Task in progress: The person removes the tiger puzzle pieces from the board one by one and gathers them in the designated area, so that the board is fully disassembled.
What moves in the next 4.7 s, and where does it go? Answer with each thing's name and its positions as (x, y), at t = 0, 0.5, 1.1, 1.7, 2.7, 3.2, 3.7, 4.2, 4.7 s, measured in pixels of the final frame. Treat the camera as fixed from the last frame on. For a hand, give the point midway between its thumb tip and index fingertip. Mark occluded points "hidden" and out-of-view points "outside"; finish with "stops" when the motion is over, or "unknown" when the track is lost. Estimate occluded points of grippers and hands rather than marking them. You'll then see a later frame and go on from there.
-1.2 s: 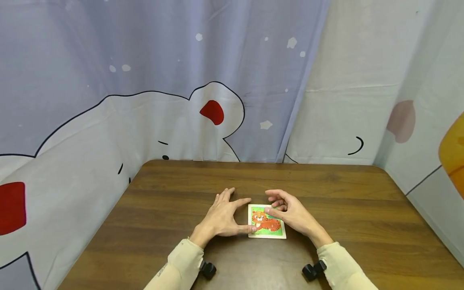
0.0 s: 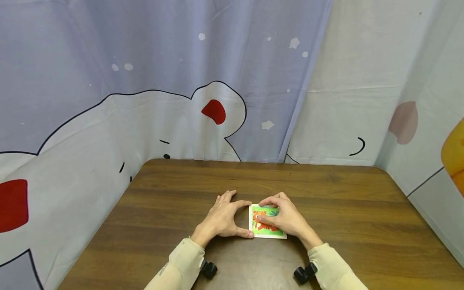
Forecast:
green and orange corner puzzle piece: (257, 211) (257, 211) (257, 211) (257, 211) (257, 210) (265, 202) (299, 189) (331, 187) (344, 195)
right hand: (256, 211) (255, 211) (255, 210) (256, 209) (256, 208) (266, 202) (298, 189) (329, 187) (343, 194)

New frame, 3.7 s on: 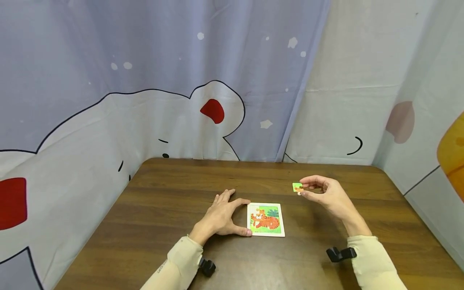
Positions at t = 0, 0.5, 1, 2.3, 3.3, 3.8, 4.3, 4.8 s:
green and orange corner puzzle piece: (297, 188) (328, 186) (342, 193) (351, 209) stops
right hand: (296, 187) (326, 186) (340, 193) (351, 207) (351, 207) (353, 201) (347, 184) (311, 174)

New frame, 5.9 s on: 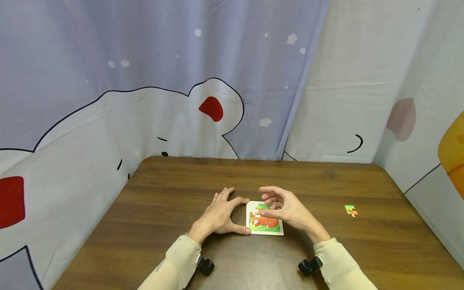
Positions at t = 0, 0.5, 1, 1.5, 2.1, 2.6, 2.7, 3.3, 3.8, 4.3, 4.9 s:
orange and white tiger-face puzzle piece: (255, 217) (255, 217) (255, 217) (255, 217) (255, 216) (255, 216) (255, 216) (255, 216) (255, 214) (256, 212) (268, 199)
right hand: (258, 199) (255, 209) (254, 216) (253, 218) (253, 219) (253, 218) (254, 218) (253, 216) (253, 215) (255, 212) (266, 201)

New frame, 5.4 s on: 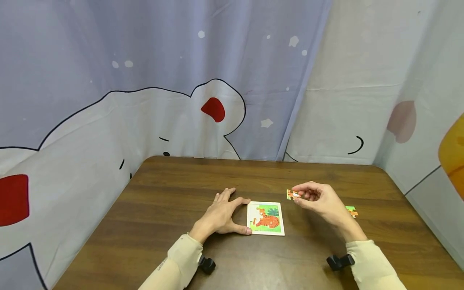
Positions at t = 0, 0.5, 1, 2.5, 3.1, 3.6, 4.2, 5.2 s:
orange and white tiger-face puzzle piece: (292, 195) (328, 192) (347, 198) (356, 225) stops
right hand: (290, 195) (326, 193) (344, 199) (354, 223) (354, 223) (354, 223) (357, 219) (327, 191)

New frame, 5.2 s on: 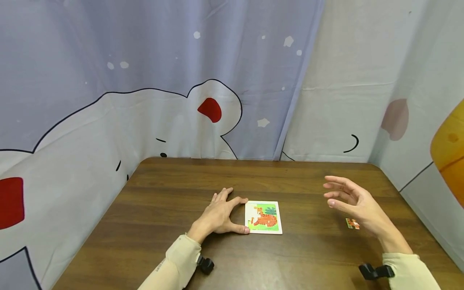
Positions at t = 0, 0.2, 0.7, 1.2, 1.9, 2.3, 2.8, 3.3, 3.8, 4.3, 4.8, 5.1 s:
right hand: (324, 189) (309, 185) (277, 190) (262, 202) (255, 216) (253, 221) stops

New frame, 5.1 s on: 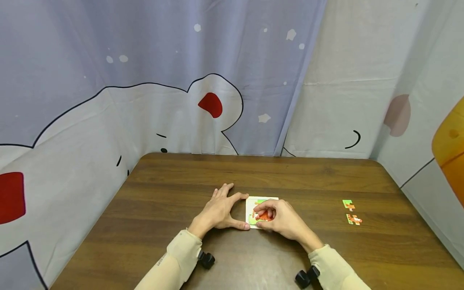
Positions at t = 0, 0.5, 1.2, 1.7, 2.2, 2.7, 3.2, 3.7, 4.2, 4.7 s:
green tiger-paw corner puzzle piece: (254, 219) (256, 215) (281, 195) (312, 191) (341, 198) (358, 211) (359, 229) (358, 238) stops
right hand: (252, 218) (255, 212) (280, 195) (310, 191) (338, 198) (356, 209) (357, 225) (354, 234) stops

